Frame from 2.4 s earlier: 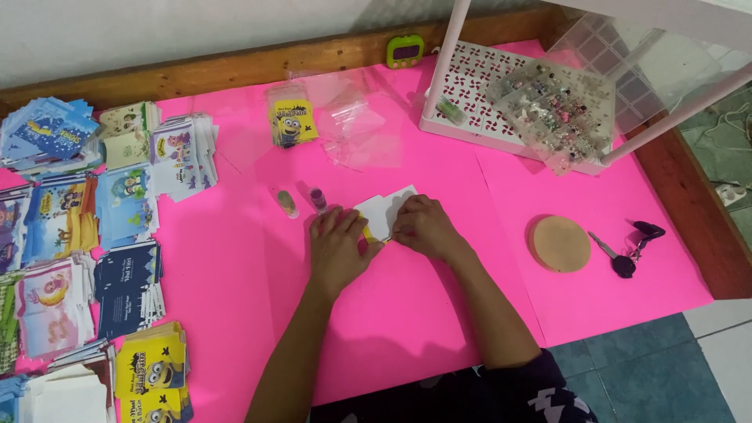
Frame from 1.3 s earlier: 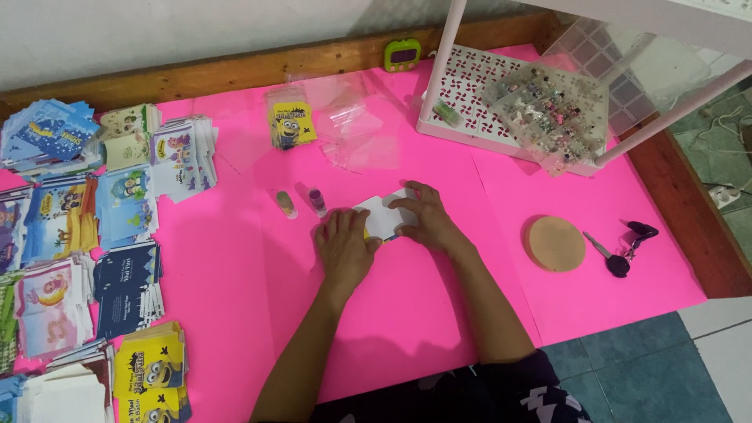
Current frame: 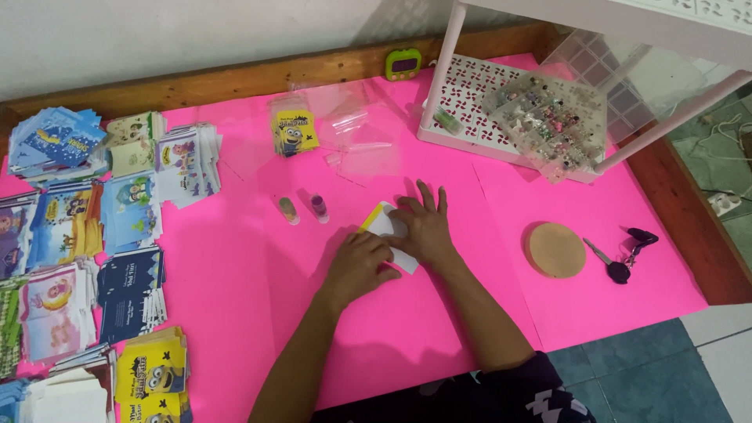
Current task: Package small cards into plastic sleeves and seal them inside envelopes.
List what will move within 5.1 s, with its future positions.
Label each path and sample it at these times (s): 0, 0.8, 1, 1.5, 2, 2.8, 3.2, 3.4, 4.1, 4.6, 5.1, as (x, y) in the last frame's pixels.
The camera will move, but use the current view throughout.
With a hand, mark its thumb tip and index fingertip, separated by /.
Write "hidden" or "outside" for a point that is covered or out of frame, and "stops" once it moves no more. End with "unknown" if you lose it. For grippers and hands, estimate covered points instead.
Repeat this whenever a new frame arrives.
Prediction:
yellow Minion envelope: (391, 236) (392, 234) (392, 234) (382, 224) (382, 226) (381, 224) (373, 219) (377, 225) (376, 228) (379, 227) (373, 220)
left hand: (400, 271)/(388, 261) (414, 268)/(408, 257) (413, 265)/(409, 256) (390, 245)/(390, 230) (364, 230)/(363, 219) (415, 281)/(391, 242) (400, 260)/(382, 236) (373, 240)/(370, 226) (373, 237)/(367, 232) (377, 230)/(376, 231) (380, 239)/(369, 221)
right hand: (385, 237)/(392, 215) (394, 226)/(390, 220) (399, 224)/(393, 221) (413, 214)/(399, 219) (399, 232)/(405, 224) (400, 230)/(393, 215) (390, 230)/(396, 203) (389, 235)/(395, 205) (395, 220)/(400, 194) (390, 236)/(388, 218) (392, 234)/(390, 217)

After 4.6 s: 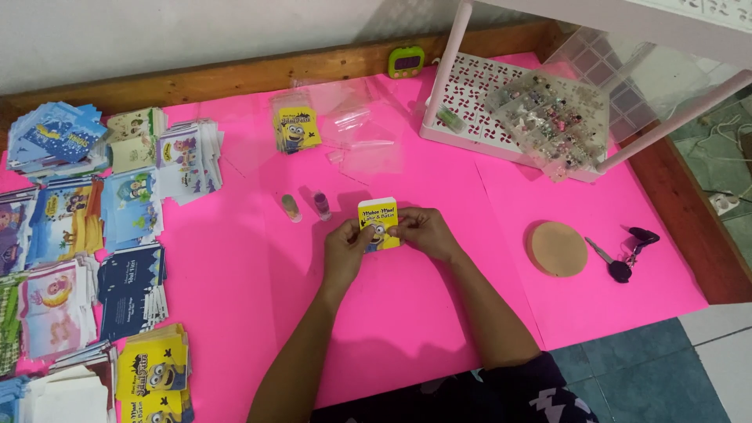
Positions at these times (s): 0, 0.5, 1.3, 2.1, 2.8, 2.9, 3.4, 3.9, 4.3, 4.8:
clear plastic sleeve: (371, 156) (371, 156) (371, 156) (377, 167) (388, 222) (386, 228) (399, 240) (412, 247) (423, 257) (422, 268)
left hand: (376, 227)/(376, 228) (380, 236)/(369, 219) (367, 226)/(369, 225) (365, 236)/(372, 230) (370, 225)/(376, 229) (369, 234)/(373, 238) (377, 239)/(380, 240) (364, 237)/(370, 230) (349, 227)/(341, 202) (348, 224)/(350, 209)
right hand: (389, 233)/(387, 216) (392, 232)/(389, 214) (394, 239)/(390, 217) (389, 187)/(386, 187) (381, 247)/(382, 240) (382, 261)/(383, 237) (400, 230)/(396, 209) (407, 223)/(406, 220) (412, 224)/(411, 218) (405, 234)/(406, 228)

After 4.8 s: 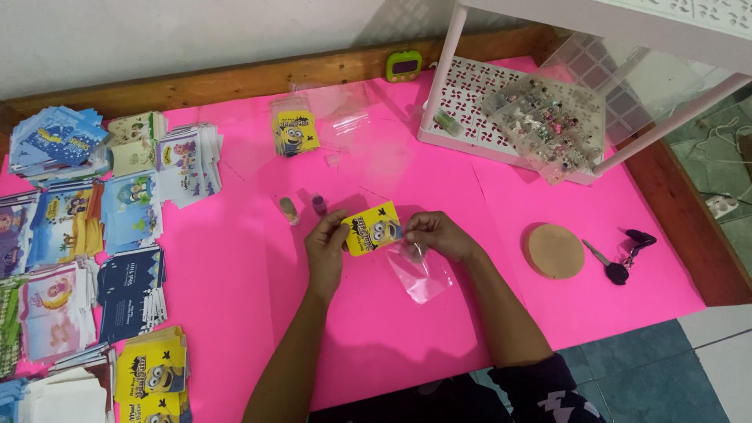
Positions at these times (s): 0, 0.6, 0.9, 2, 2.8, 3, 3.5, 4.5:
yellow Minion envelope: (372, 229) (379, 246) (379, 248) (376, 247) (381, 232) stops
clear plastic sleeve: (421, 270) (424, 272) (424, 274) (417, 262) (411, 263) (410, 267) (400, 268) (403, 273)
left hand: (347, 226)/(349, 212) (361, 234)/(370, 223) (361, 236)/(371, 225) (355, 232)/(367, 231) (357, 228)/(357, 214) (360, 230)/(361, 217) (358, 230)/(358, 210) (360, 231)/(359, 216)
right hand: (404, 236)/(405, 231) (399, 248)/(399, 241) (400, 247)/(397, 237) (400, 242)/(400, 241) (398, 233)/(395, 229) (397, 238)/(393, 235) (389, 241)/(387, 239) (387, 252)/(383, 243)

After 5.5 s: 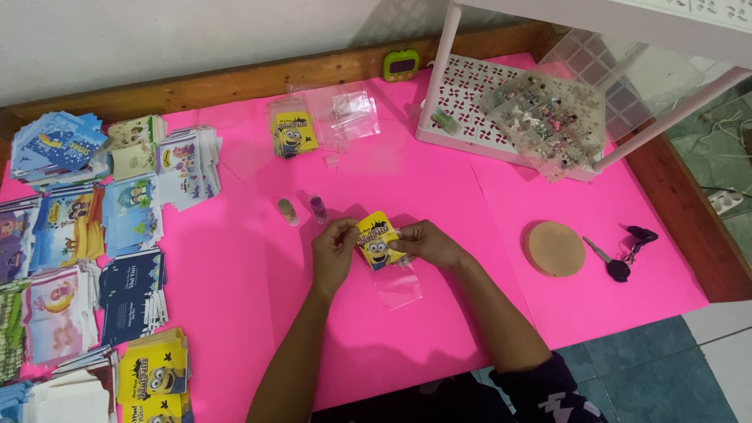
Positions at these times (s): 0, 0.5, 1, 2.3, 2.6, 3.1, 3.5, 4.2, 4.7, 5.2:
yellow Minion envelope: (380, 240) (383, 241) (380, 235) (390, 247) (393, 247) (399, 257) (398, 258) (392, 248) (394, 248) (398, 254)
clear plastic sleeve: (394, 274) (398, 270) (397, 261) (405, 268) (404, 264) (401, 260) (396, 252) (391, 246) (391, 244) (395, 249)
left hand: (356, 229)/(359, 223) (358, 229)/(360, 222) (352, 229)/(355, 217) (367, 240)/(371, 230) (371, 237)/(374, 226) (376, 238)/(375, 231) (368, 232)/(370, 235) (369, 233)/(370, 229) (379, 241)/(372, 233) (376, 238)/(377, 238)
right hand: (387, 245)/(383, 244) (389, 237)/(390, 239) (386, 247)/(386, 242) (384, 248)/(382, 239) (383, 242)/(384, 230) stops

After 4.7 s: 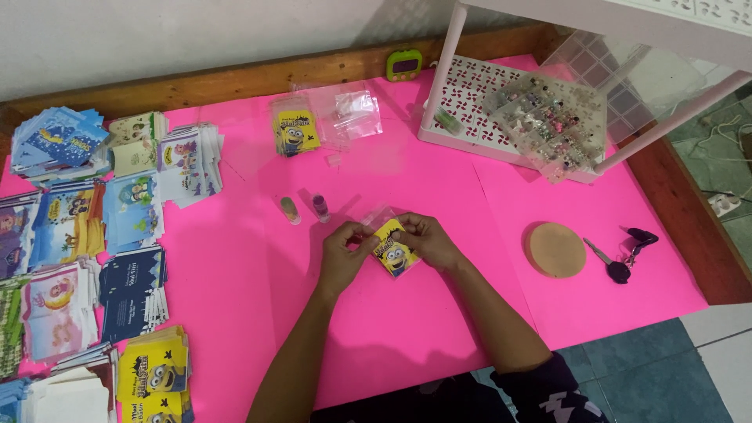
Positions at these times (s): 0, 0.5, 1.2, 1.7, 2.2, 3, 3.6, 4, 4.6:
yellow Minion envelope: (395, 248) (399, 254) (400, 254) (394, 242) (397, 208) (304, 136) stops
clear plastic sleeve: (392, 243) (397, 248) (398, 248) (391, 238) (395, 201) (303, 128) stops
left hand: (380, 241)/(373, 232) (377, 237)/(378, 238) (381, 242)/(381, 236) (371, 233)/(374, 227) (368, 231)/(364, 214) (376, 243)/(380, 237) stops
right hand: (389, 239)/(386, 226) (388, 238)/(386, 228) (389, 236)/(386, 227) (406, 228)/(401, 222) (412, 211)/(410, 208) (324, 146)/(327, 139) (319, 136)/(318, 132) (361, 120)/(400, 112) (352, 135)/(370, 127)

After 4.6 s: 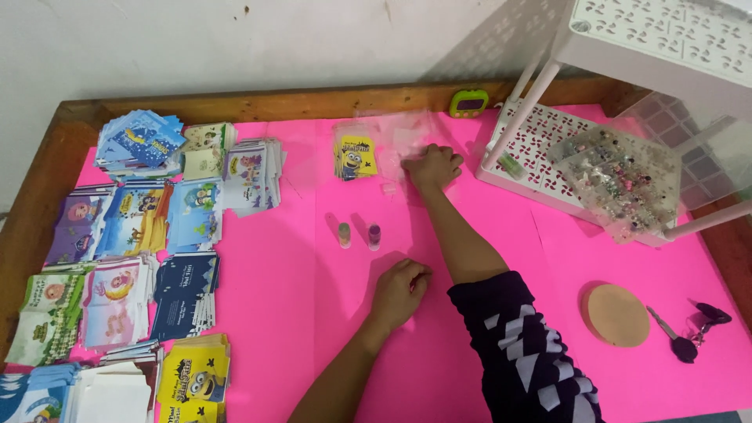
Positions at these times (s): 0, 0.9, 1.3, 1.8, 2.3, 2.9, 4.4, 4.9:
bunch of clear plastic sleeves: (408, 155) (468, 228) (454, 234) (454, 234) (454, 234) (454, 234) (460, 232) (460, 238)
left hand: (424, 277)/(430, 273) (428, 274)/(431, 270) (428, 274)/(432, 270) (426, 277)/(430, 275) (425, 278)/(431, 276) (428, 276)/(432, 272) (419, 265)/(421, 257) (354, 269)/(347, 259)
right hand: (404, 163)/(423, 157) (478, 235)/(486, 218) (431, 186)/(445, 166) (404, 164)/(403, 142) (412, 160)/(413, 157) (473, 214)/(466, 215) (444, 257)/(447, 246) (447, 257)/(450, 250)

